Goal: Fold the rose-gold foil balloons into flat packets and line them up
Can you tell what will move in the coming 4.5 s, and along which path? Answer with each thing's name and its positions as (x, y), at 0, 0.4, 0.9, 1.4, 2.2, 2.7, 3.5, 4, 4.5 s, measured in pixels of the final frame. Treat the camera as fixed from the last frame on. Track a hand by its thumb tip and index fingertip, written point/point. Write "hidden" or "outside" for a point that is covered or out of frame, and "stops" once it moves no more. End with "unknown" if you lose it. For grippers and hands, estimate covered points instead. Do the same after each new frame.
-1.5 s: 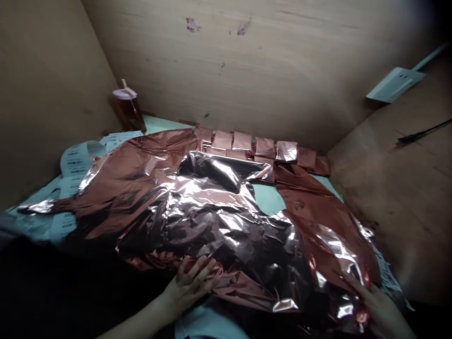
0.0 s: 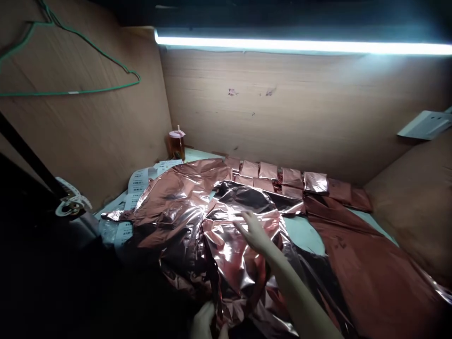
rose-gold foil balloon: (237, 250) (244, 243) (234, 242) (230, 247) (242, 266) (247, 265) (260, 253) (262, 255) (262, 257)
left hand: (226, 318)/(229, 311) (208, 272)/(211, 264) (214, 322)/(206, 307) outside/(212, 333) (201, 303)/(209, 287) (210, 260)/(214, 261) (260, 286)/(261, 254) (216, 282)/(236, 269) (228, 240)/(227, 233)
right hand: (232, 219)/(235, 217) (269, 215)/(272, 218) (259, 226)/(259, 226) (257, 225)/(260, 226) outside/(249, 324) (285, 265)/(278, 269) (290, 261)/(290, 267) (293, 296)/(275, 282) unknown

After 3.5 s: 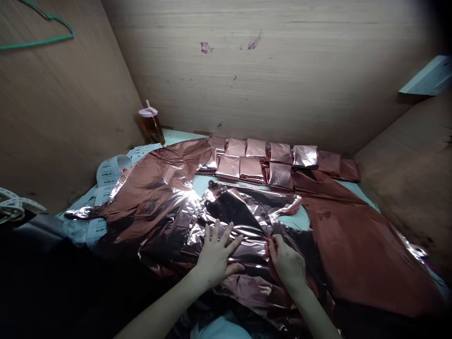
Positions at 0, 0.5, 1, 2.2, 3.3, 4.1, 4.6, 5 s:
rose-gold foil balloon: (244, 235) (245, 238) (245, 239) (250, 237) (232, 249) (228, 270) (223, 257) (226, 224)
left hand: (243, 267)/(244, 237) (198, 271)/(218, 254) (210, 227)/(210, 219) (232, 254)/(226, 246) (223, 229)/(235, 221) (216, 265)/(230, 259) (216, 274)/(220, 270) (214, 249)/(223, 229)
right hand: (273, 240)/(274, 245) (274, 275)/(257, 263) unknown

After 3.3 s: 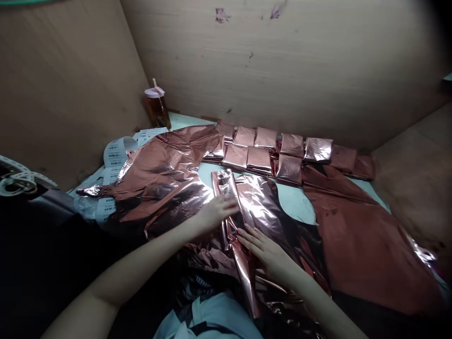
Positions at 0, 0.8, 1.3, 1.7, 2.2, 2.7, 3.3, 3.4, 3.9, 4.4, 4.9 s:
rose-gold foil balloon: (234, 235) (230, 254) (226, 242) (230, 211) (234, 237) (236, 231) (230, 238) (229, 236) (232, 235) (235, 212) (235, 210)
left hand: (226, 216)/(239, 209) (219, 249)/(233, 244) (219, 256)/(222, 254) (217, 234)/(227, 216) (218, 277)/(234, 254) (229, 244)/(234, 238) (227, 240)/(238, 226) (226, 239)/(237, 225) (226, 239)/(235, 224) (225, 219)/(222, 218) (228, 221)/(232, 202)
right hand: (257, 258)/(236, 236) outside/(217, 314) (239, 265)/(229, 255) (236, 223)/(236, 213) (243, 284)/(235, 247) (241, 251)/(236, 243) (241, 258)/(231, 245) (240, 258)/(231, 243) (242, 257)/(232, 238) (244, 216)/(244, 217) (243, 216)/(243, 203)

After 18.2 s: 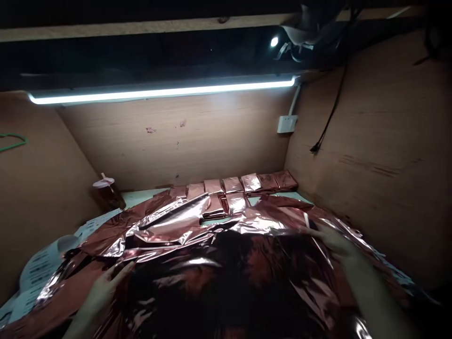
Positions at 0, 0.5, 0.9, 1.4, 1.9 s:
left hand: (139, 266)/(135, 262) (159, 234)/(155, 233) (156, 236)/(148, 230) (158, 234)/(149, 238) (164, 210)/(160, 214)

